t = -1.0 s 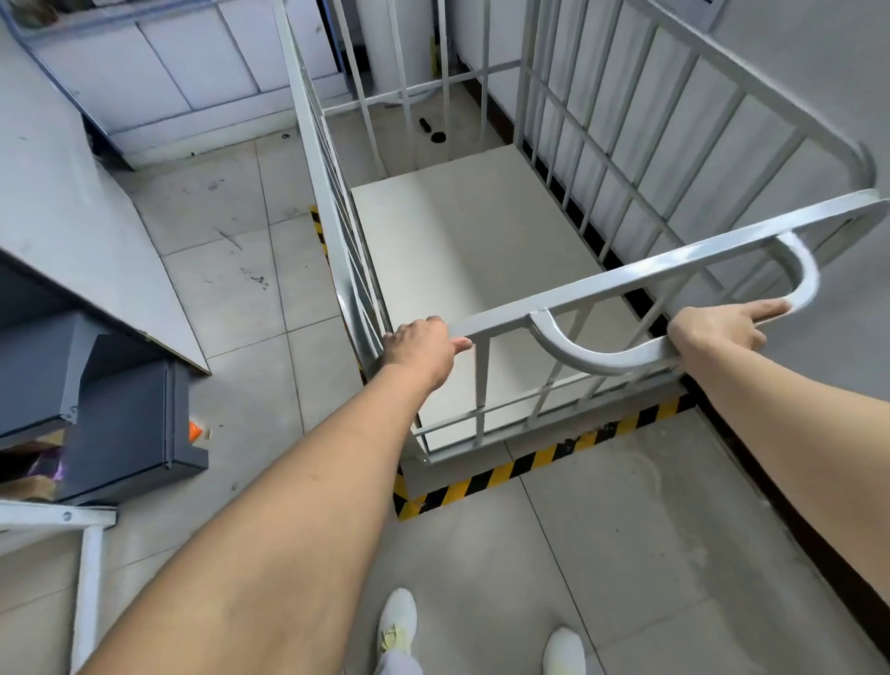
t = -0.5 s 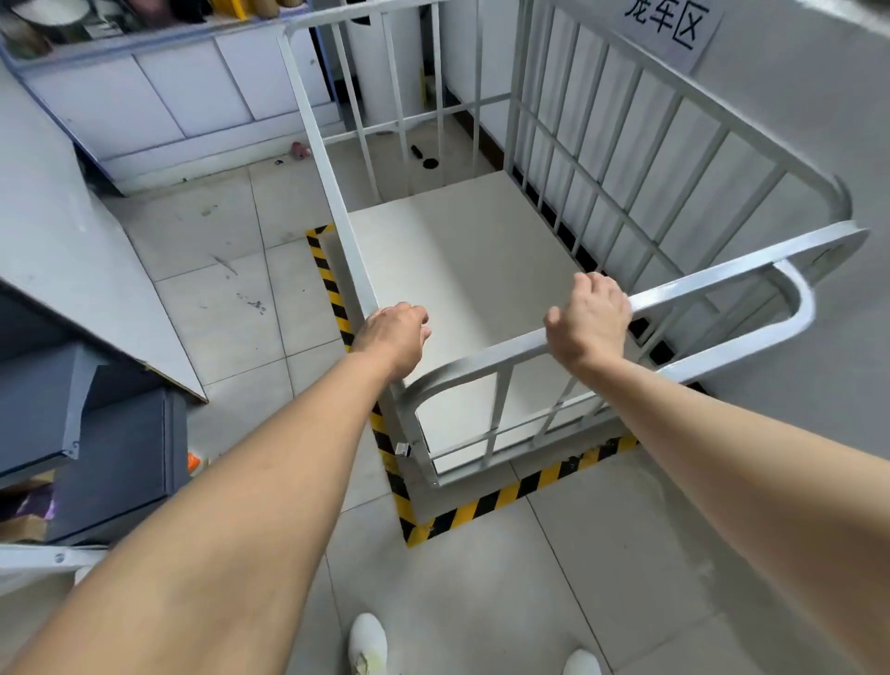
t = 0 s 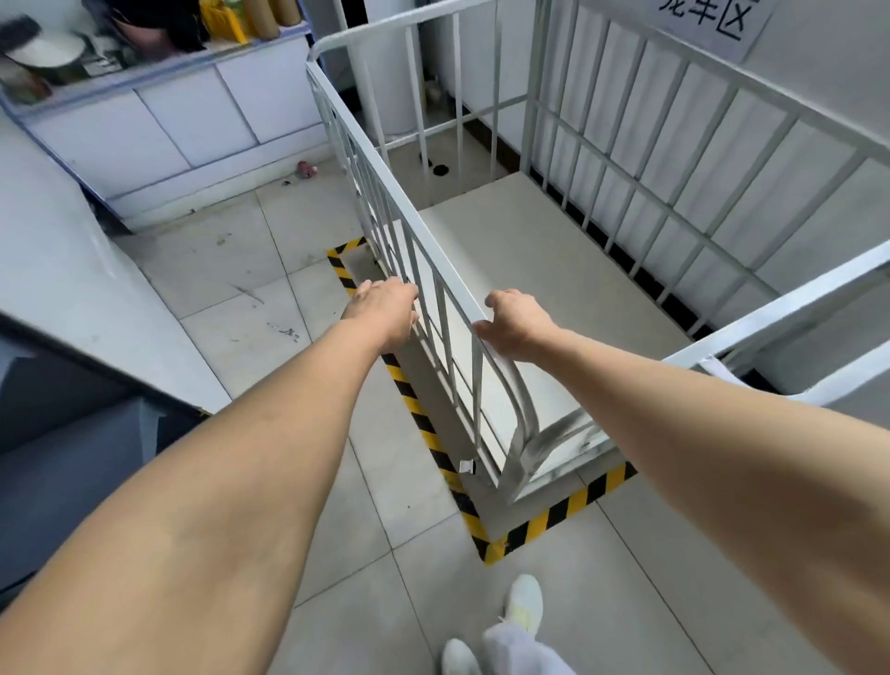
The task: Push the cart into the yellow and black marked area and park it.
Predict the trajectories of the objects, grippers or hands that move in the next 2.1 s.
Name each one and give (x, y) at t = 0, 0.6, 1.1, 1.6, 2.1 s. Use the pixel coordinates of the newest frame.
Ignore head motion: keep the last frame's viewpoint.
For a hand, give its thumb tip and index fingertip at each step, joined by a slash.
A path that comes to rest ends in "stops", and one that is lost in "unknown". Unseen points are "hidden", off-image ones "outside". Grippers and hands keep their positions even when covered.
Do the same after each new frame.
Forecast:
white metal cage cart: (535, 264) (467, 212) (436, 218) (421, 216) (434, 217)
left hand: (411, 305)/(408, 294) (397, 232)/(407, 195) (405, 212)/(408, 188) (410, 225)/(405, 200) (410, 235)/(405, 208)
right hand: (480, 318)/(493, 307) (426, 259)/(444, 263) (429, 237)/(437, 265) (429, 243)/(448, 278) (430, 254)/(443, 284)

